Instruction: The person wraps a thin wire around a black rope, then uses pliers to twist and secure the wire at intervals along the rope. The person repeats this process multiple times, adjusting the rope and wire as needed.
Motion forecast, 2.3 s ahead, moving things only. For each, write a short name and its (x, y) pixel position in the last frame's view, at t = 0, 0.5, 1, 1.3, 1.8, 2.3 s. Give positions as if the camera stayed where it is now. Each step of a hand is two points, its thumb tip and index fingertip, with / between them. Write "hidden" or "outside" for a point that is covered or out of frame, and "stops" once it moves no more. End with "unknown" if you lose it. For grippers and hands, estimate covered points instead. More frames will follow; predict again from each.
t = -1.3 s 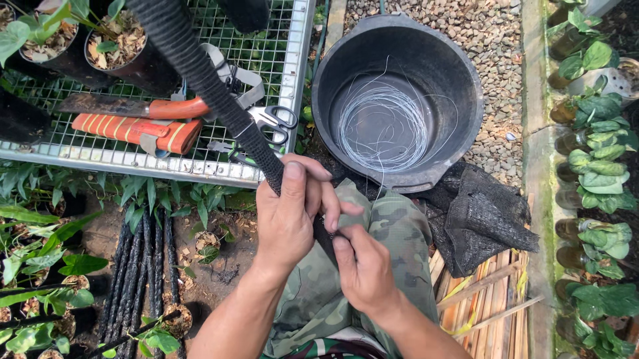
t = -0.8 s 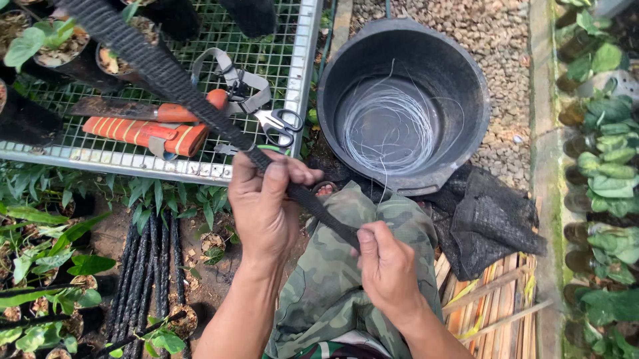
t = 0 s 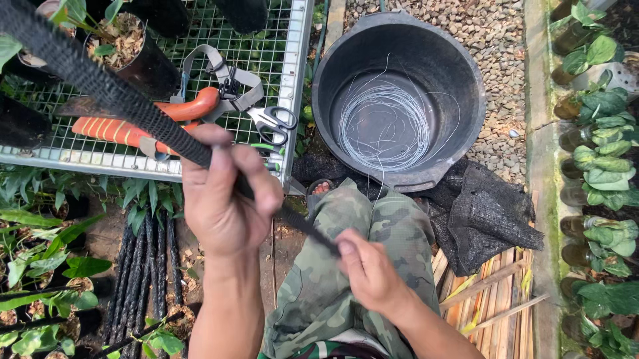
black mesh-wrapped pole: (200, 156) (198, 176) (189, 172) (191, 176) (208, 236) (251, 326)
left hand: (210, 151)/(225, 139) (150, 171)/(228, 182) (139, 160)/(195, 161) (143, 160)/(197, 182) (153, 222)/(174, 221) (362, 302)/(360, 292)
right hand: (343, 237)/(337, 246) (338, 247)/(342, 248) (341, 236)/(351, 233) (335, 260)/(340, 273) (350, 259)/(362, 251) (360, 302)/(375, 290)

